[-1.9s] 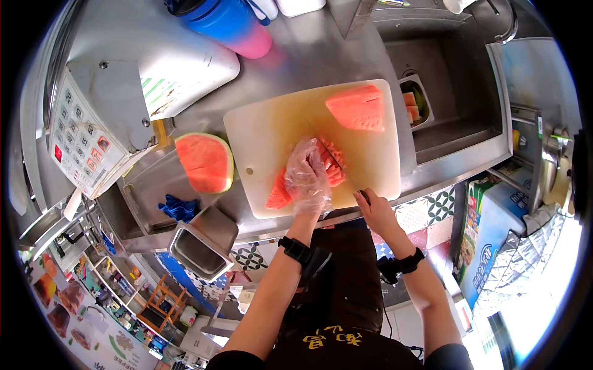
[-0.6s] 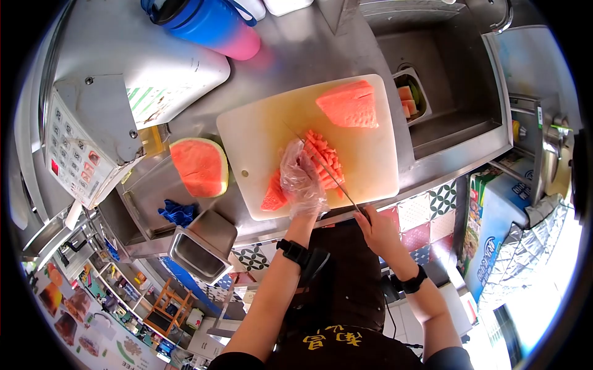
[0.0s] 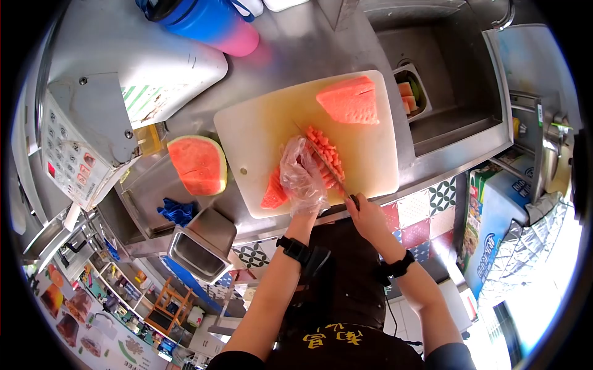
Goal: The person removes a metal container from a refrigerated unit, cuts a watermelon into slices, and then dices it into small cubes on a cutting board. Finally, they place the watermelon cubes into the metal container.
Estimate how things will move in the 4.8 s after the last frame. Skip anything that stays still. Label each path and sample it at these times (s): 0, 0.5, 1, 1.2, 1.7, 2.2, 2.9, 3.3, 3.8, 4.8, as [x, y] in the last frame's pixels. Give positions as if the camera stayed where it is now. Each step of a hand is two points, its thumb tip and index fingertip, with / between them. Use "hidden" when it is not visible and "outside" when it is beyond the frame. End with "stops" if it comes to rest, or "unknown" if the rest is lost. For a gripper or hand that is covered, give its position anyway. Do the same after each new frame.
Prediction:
long knife with black handle: [331, 169] [334, 177] [330, 172] [330, 171] [331, 178] [328, 174] [324, 173] [320, 178] [320, 175] [313, 176]
left hand: [308, 152]/[300, 140] [302, 154]/[295, 144] [304, 154]/[296, 143] [302, 156]/[293, 142] [293, 164]/[294, 149] [291, 166]/[276, 140] [293, 162]/[270, 138] [295, 163]/[270, 141] [292, 161]/[269, 138] [289, 163]/[267, 144]
right hand: [345, 201]/[356, 204] [355, 212]/[362, 212] [346, 202]/[355, 205] [345, 201]/[354, 203] [347, 212]/[357, 218] [345, 204]/[355, 207] [341, 203]/[352, 206] [341, 213]/[351, 216] [336, 206]/[346, 210] [332, 210]/[345, 213]

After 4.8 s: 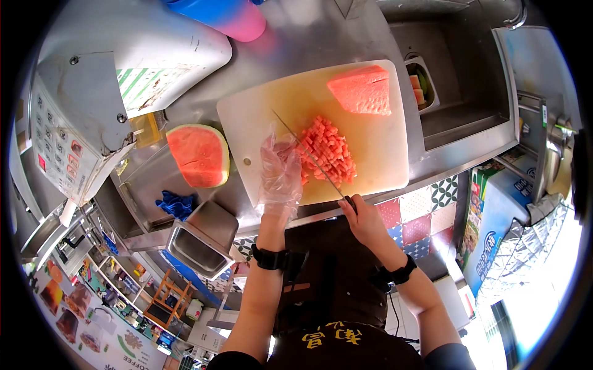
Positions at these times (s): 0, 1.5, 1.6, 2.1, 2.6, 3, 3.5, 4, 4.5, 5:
long knife with black handle: [321, 168] [318, 164] [318, 166] [317, 165] [314, 168] [310, 173] [320, 170] [391, 190] [384, 188] [360, 182]
pile of diced watermelon: [326, 151] [326, 151] [326, 151] [326, 151] [326, 151] [326, 151] [326, 151] [328, 151] [335, 149] [342, 163]
left hand: [297, 153]/[273, 133] [281, 161]/[258, 140] [279, 164]/[253, 142] [264, 169]/[241, 146] [289, 195]/[282, 176] [312, 206]/[305, 195] [312, 198]/[342, 189] [334, 189]/[341, 168] [366, 173]/[369, 154] [310, 169]/[303, 127]
right hand: [340, 204]/[353, 208] [338, 200]/[348, 206] [337, 203]/[348, 208] [333, 202]/[344, 206] [330, 202]/[342, 204] [327, 206]/[336, 207] [344, 210]/[358, 211] [410, 228]/[418, 225] [385, 231]/[392, 231] [349, 230]/[354, 238]

